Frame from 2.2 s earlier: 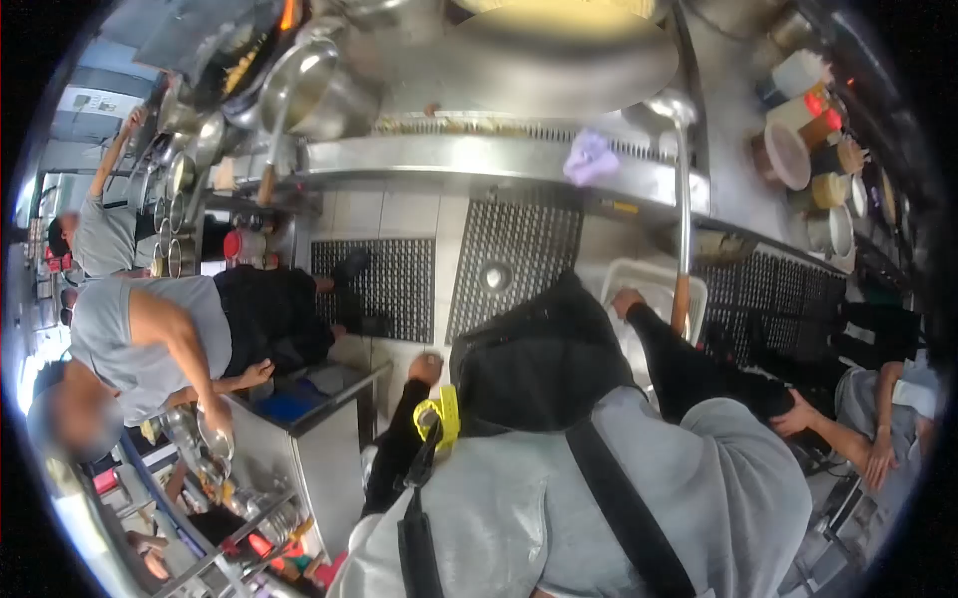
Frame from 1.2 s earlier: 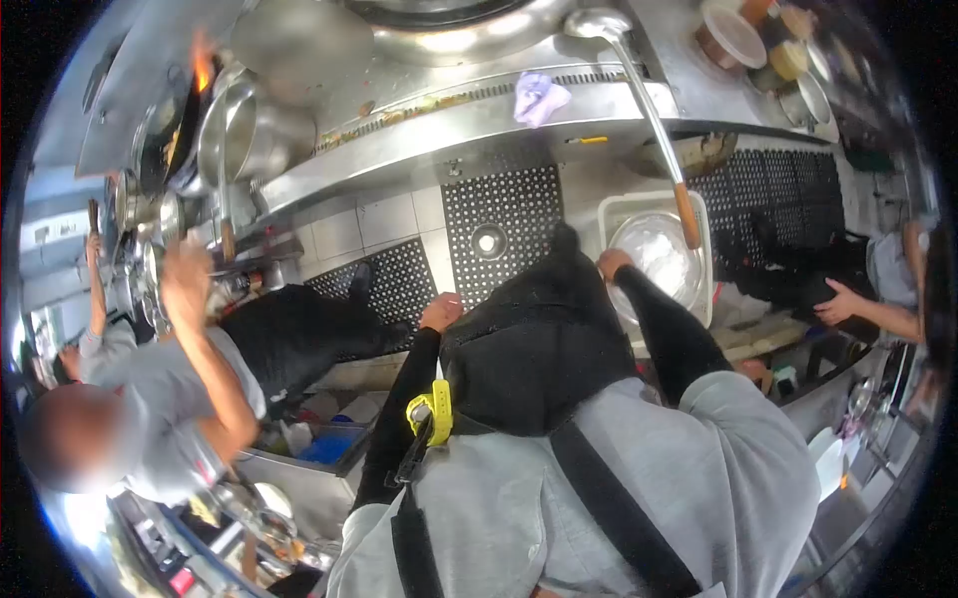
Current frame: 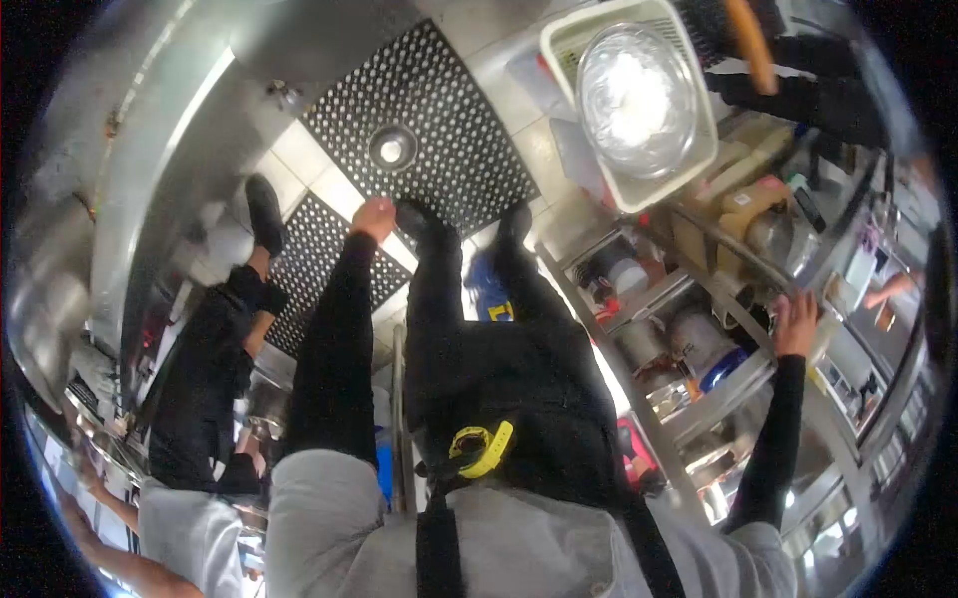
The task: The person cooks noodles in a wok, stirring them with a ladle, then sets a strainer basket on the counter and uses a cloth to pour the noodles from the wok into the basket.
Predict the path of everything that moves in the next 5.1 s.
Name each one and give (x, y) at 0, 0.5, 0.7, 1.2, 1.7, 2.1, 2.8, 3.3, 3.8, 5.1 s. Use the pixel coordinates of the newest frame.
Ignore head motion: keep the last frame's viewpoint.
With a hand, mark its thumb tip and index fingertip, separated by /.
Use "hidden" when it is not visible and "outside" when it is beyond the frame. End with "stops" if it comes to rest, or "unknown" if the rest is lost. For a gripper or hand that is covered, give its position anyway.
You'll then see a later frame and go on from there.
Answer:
small steel bowl: (392, 148) (392, 148) (392, 148) (392, 156) (404, 170) (399, 186) (404, 182) (426, 185) (396, 255) (415, 415)
left hand: (392, 205)/(387, 214) (417, 188)/(410, 184) (414, 163)/(407, 156) (389, 141)/(384, 130) (395, 150)/(388, 131) (394, 164)/(393, 151) (396, 169)/(388, 162) (427, 192)/(420, 195) (398, 275)/(398, 271) (421, 414)/(426, 413)
right hand: (786, 302)/(801, 292) (805, 273)/(819, 267) (810, 285)/(823, 277) (820, 307)/(830, 297) (824, 311)/(832, 303) (813, 291)/(821, 288) (807, 282)/(816, 280) (812, 289)/(819, 279) (793, 263)/(808, 260) (420, 159)/(406, 149)

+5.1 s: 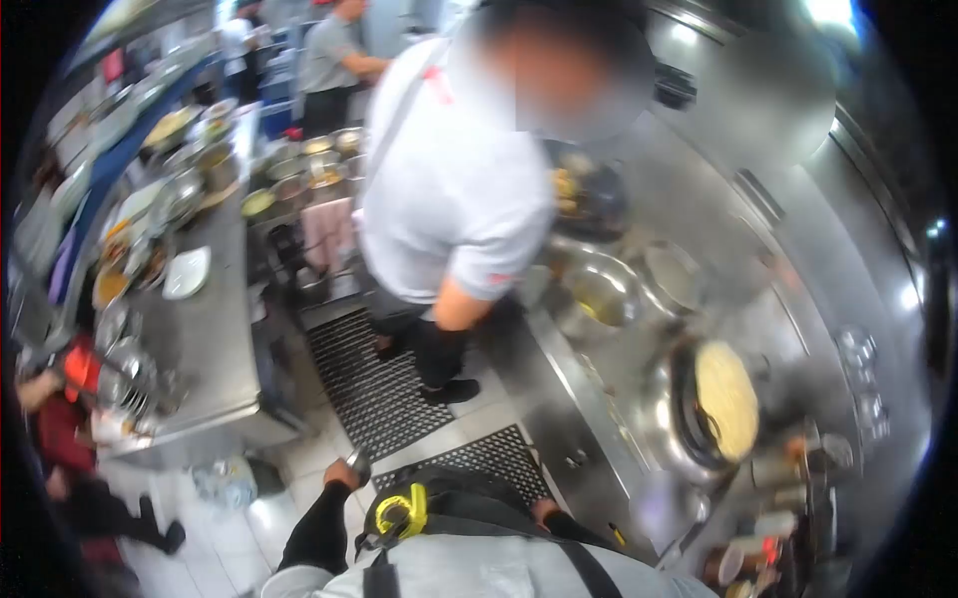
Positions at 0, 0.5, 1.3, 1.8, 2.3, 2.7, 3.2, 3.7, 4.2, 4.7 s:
small steel bowl: (361, 466) (346, 499) (146, 266) hidden hidden hidden hidden hidden hidden hidden
long steel ladle with wooden handle: (686, 538) (686, 538) (686, 538) (686, 538) (686, 538) (686, 538) (686, 538) (686, 538) (680, 543) (719, 535)
left hand: (359, 471)/(346, 470) (351, 510)/(341, 507) (134, 280)/(134, 281) (320, 417)/(317, 419) (411, 493)/(399, 493) (594, 493)/(580, 491) (710, 450)/(731, 432) stops
right hand: (530, 512)/(534, 506) (520, 447)/(517, 444) (506, 466)/(506, 467) (499, 490)/(499, 491) (538, 551)/(539, 550) (552, 566)/(549, 562) (537, 577)/(534, 579) (565, 564)/(559, 565) (650, 576)/(663, 573) (675, 557)/(681, 553)

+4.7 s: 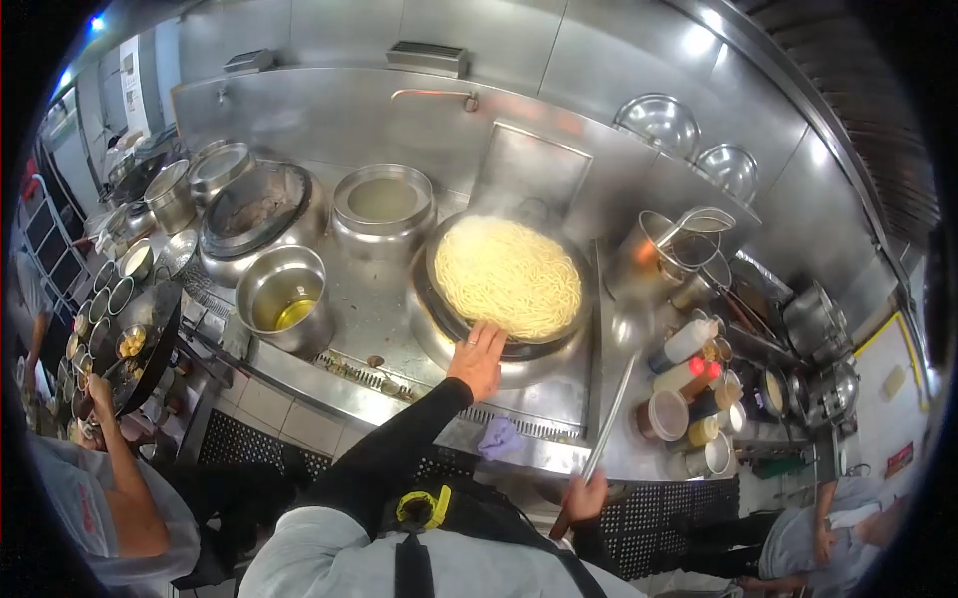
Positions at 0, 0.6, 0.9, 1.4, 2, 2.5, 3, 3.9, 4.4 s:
long steel ladle with wooden handle: (611, 419) (556, 272) (542, 309) (538, 346) (597, 330) (564, 347) (551, 358) (573, 296) (554, 330)
right hand: (572, 476)/(579, 465) (569, 323)/(568, 302) (560, 348)/(555, 332) (557, 441)/(567, 402) (597, 393)/(609, 361) (576, 388)/(573, 368) (549, 436)/(563, 400) (578, 369)/(588, 338) (574, 364)/(570, 346)

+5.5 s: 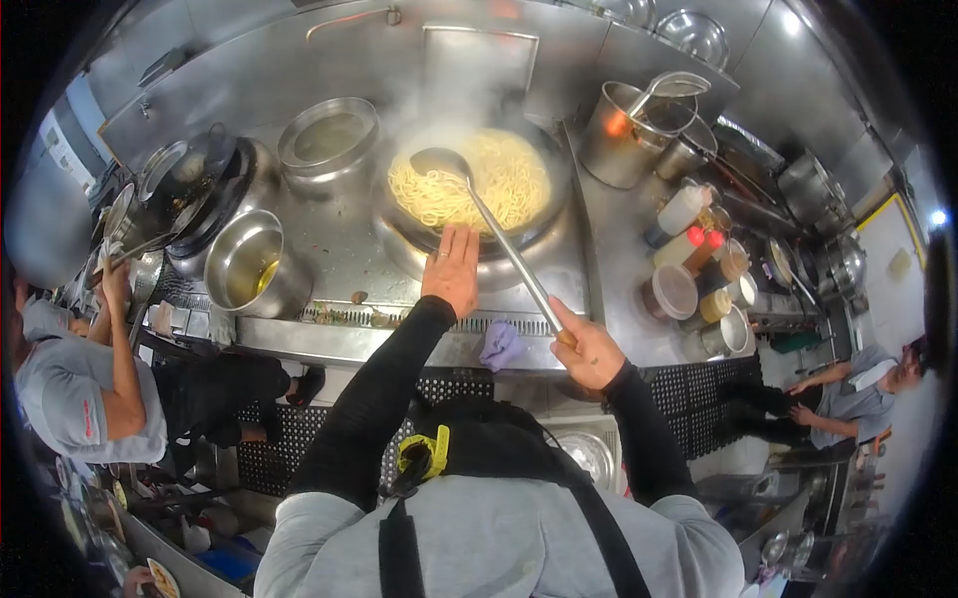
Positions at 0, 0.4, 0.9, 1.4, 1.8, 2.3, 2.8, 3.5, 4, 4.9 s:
long steel ladle with wooden handle: (506, 247) (544, 288) (556, 260) (466, 148) (474, 158) (575, 224) (571, 276) (580, 203) (577, 267) (523, 197)
right hand: (562, 346)/(558, 296) (594, 387)/(590, 340) (595, 355)/(595, 311) (538, 196)/(515, 166) (570, 172)/(533, 158) (661, 299)/(636, 262) (628, 364)/(621, 322) (605, 244)/(600, 212) (605, 353)/(607, 316) (542, 241)/(543, 221)

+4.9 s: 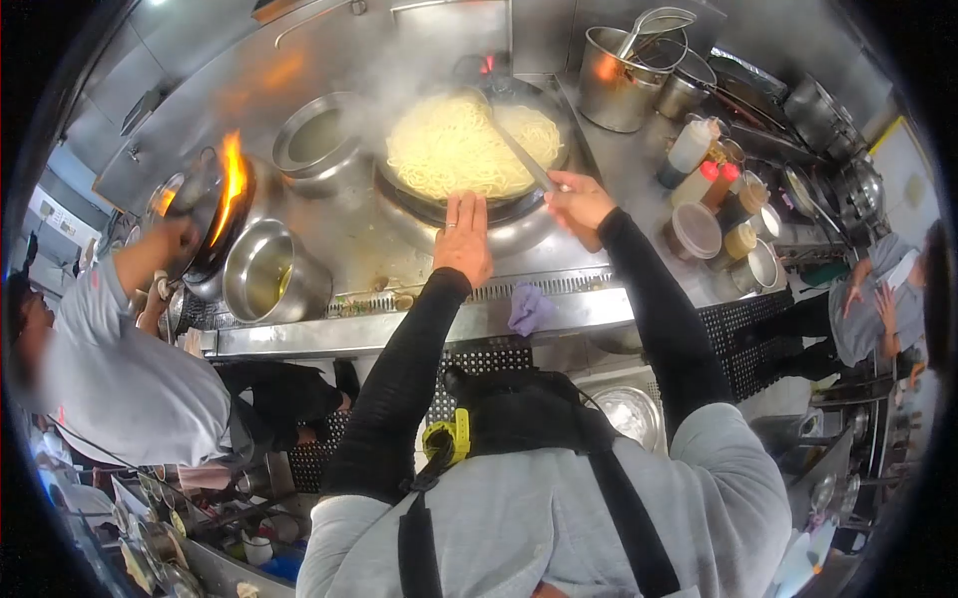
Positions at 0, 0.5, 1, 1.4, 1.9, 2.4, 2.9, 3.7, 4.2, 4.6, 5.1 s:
long steel ladle with wooden handle: (521, 154) (513, 191) (574, 173) (543, 182) (568, 231) (556, 191) (549, 169) (505, 149) (511, 180) (548, 175) (492, 191)
right hand: (549, 195)/(547, 176) (558, 266)/(554, 224) (615, 250)/(611, 211) (581, 250)/(575, 214) (624, 321)/(616, 274) (610, 269)/(600, 230) (595, 230)/(584, 195) (553, 196)/(537, 169) (592, 242)/(561, 210) (609, 262)/(598, 222) (542, 268)/(540, 230)

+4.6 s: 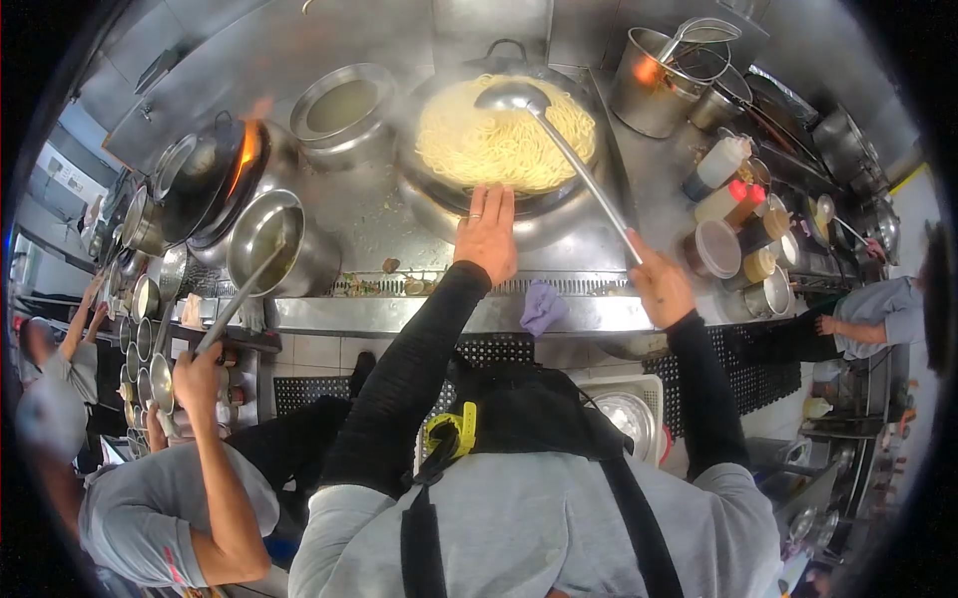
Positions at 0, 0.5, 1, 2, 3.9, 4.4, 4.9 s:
long steel ladle with wooden handle: (584, 176) (523, 186) (547, 165) (626, 307) (626, 333) stops
left hand: (502, 239)/(505, 191) (505, 241)/(506, 192) (504, 244)/(506, 190) (502, 283)/(505, 250) (404, 541)/(407, 540) (423, 498)/(420, 497) (413, 477)/(410, 477)
right hand: (636, 275)/(630, 234) (568, 274)/(570, 233) (573, 254)/(580, 214) (622, 388)/(633, 370) (432, 457)/(429, 446) (557, 422)/(561, 416) (560, 453)/(563, 449)

